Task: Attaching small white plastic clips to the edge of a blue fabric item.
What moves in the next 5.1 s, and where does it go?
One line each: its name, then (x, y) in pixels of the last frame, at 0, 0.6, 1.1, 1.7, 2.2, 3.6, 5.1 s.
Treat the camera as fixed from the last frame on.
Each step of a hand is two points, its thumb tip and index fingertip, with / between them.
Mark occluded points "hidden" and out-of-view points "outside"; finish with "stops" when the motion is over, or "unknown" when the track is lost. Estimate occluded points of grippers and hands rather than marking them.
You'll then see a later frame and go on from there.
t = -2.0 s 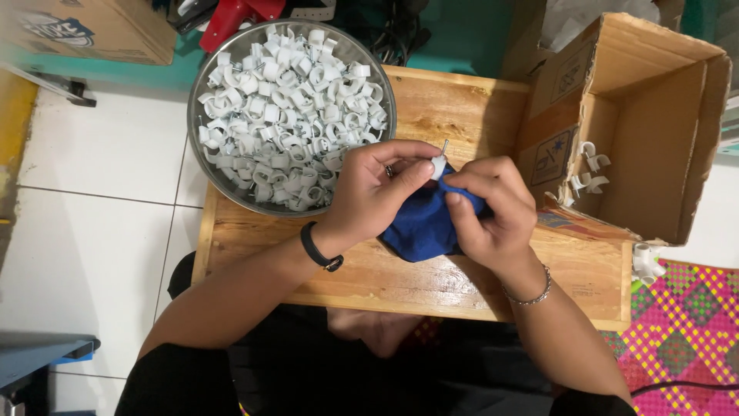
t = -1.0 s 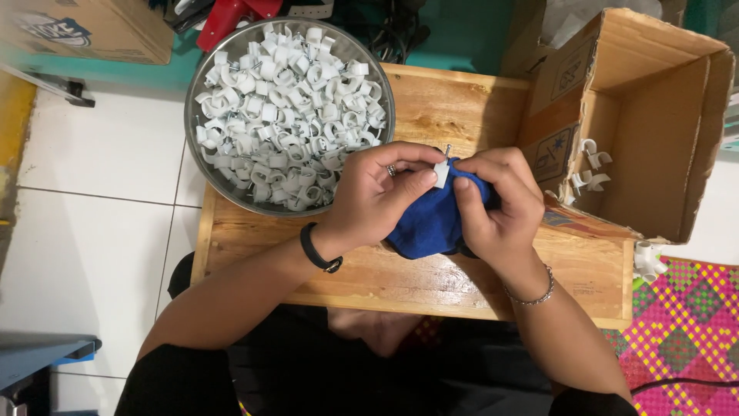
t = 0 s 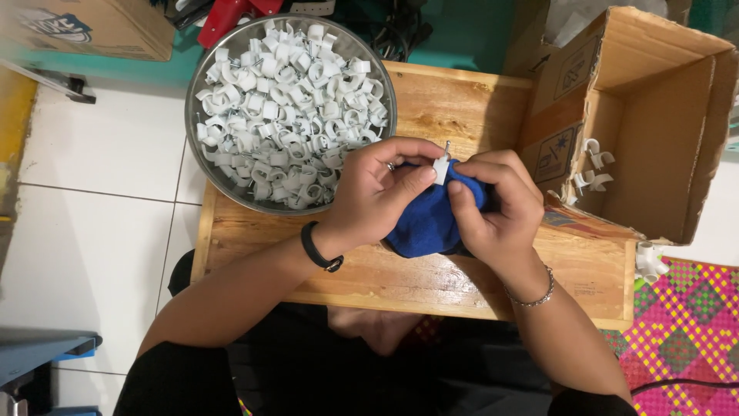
white plastic nail clip: (441, 170) (439, 168) (441, 168) (442, 173) (439, 175) (433, 183) (434, 165)
left hand: (437, 166)/(441, 145) (439, 171)/(439, 150) (437, 171)/(439, 152) (435, 166)/(435, 153) (439, 168)/(432, 156) (433, 169)/(437, 165) (434, 166)/(433, 150)
right hand: (454, 178)/(457, 169) (457, 181)/(456, 172) (455, 184)/(453, 176) (460, 181)/(459, 171) (453, 186)/(453, 174) (449, 187)/(449, 180) (442, 192)/(439, 181)

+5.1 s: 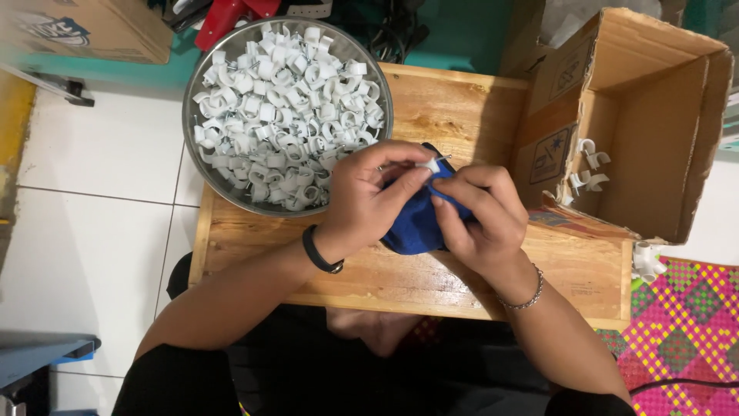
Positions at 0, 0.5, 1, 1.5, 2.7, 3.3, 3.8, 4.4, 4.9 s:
blue cloth: (418, 220) (434, 222) (588, 253) (611, 232) (332, 229) (349, 223) (411, 222) (422, 218) (400, 221)
white plastic nail clip: (431, 166) (443, 173) (605, 177) (630, 166) hidden hidden hidden hidden hidden
white plastic nail clip: hidden hidden hidden hidden hidden (283, 167) (410, 156) (436, 152) (421, 139)
left hand: (430, 167)/(429, 152) (452, 177)/(447, 163) (614, 176)/(614, 157) (631, 174)/(653, 157) (288, 189)/(279, 155) (281, 172)/(280, 171) (409, 169)/(406, 153) (433, 162)/(436, 157) (412, 150)/(412, 144)
right hand: (438, 192)/(436, 182) (463, 181)/(468, 171) (724, 206)/(732, 197) (679, 177)/(692, 163) (305, 161)/(302, 149) (339, 145)/(332, 132) (432, 154)/(441, 134) (450, 158)/(459, 141) (427, 170)/(424, 150)

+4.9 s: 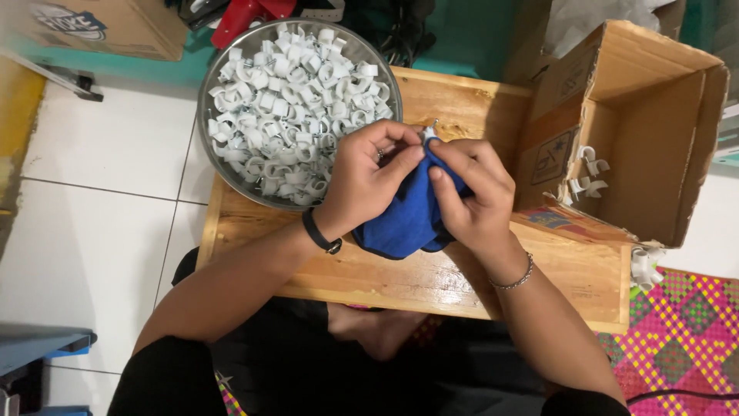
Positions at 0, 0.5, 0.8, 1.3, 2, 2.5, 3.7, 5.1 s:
blue cloth: (406, 214) (404, 214) (405, 210) (405, 205) (403, 212) (401, 213) (415, 191) (420, 195)
white plastic nail clip: (428, 135) (424, 141) (425, 139) (422, 141) (420, 156) (414, 150) (414, 158) (428, 160)
left hand: (419, 146)/(419, 140) (423, 151)/(424, 122) (425, 152)/(424, 119) (429, 157)/(423, 117) (419, 146)/(423, 135) (413, 147)/(418, 140) (410, 147)/(417, 137) (430, 173)/(427, 143)
right hand: (434, 164)/(432, 145) (433, 164)/(434, 151) (433, 162)/(434, 148) (441, 154)/(438, 140) (435, 166)/(435, 153) (426, 171)/(420, 159) (431, 164)/(421, 154) (443, 171)/(438, 161)

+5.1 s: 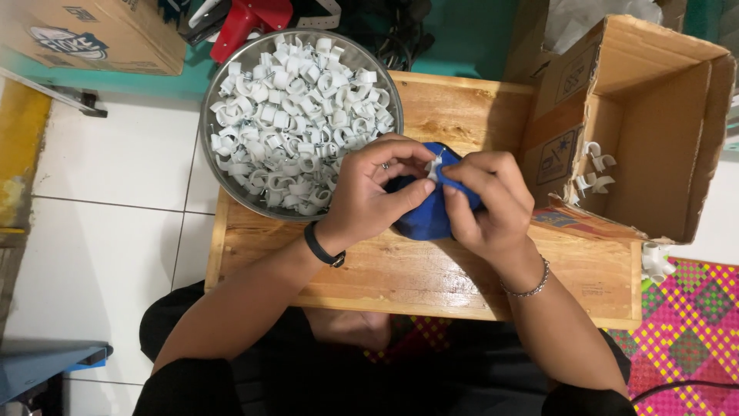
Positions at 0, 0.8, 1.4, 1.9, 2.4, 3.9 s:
blue cloth: (427, 205) (433, 206) (437, 197) (441, 194) (431, 202) (435, 205)

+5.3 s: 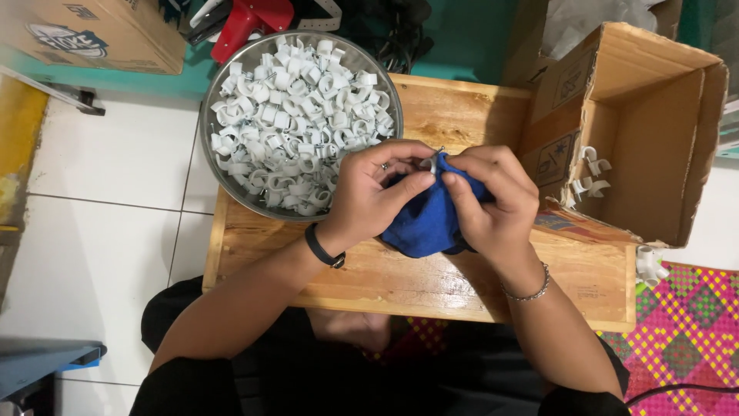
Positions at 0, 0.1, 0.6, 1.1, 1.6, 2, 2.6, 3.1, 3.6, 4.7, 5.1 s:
blue cloth: (425, 215) (421, 212) (424, 206) (427, 204) (422, 203) (424, 203) (427, 201) stops
right hand: (449, 169)/(450, 159) (443, 173)/(441, 157) (438, 178)/(441, 165) (437, 182)/(445, 172) (432, 188)/(438, 180) (438, 179)/(445, 170) (439, 180)/(447, 174) (434, 185)/(439, 179) (443, 183)/(447, 173) (448, 177)/(446, 165) (448, 180)/(446, 168)

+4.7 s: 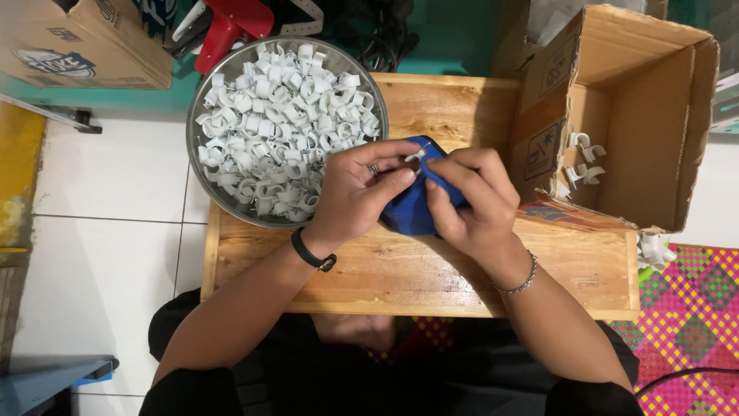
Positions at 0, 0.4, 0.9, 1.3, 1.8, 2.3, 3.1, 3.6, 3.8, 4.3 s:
left hand: (412, 170)/(416, 141) (413, 171)/(417, 144) (419, 176)/(414, 147) (422, 177)/(414, 148) (421, 182)/(414, 158) (416, 172)/(416, 157) (415, 170)/(410, 155) (405, 163)/(405, 152) (413, 170)/(412, 159) (415, 171)/(413, 159)
right hand: (431, 176)/(429, 164) (432, 178)/(430, 166) (429, 177)/(425, 169) (432, 175)/(428, 167) (428, 186)/(428, 177) (441, 169)/(437, 161) (428, 177)/(428, 169) (423, 185)/(415, 175) (429, 174)/(430, 163) (427, 177)/(429, 169)

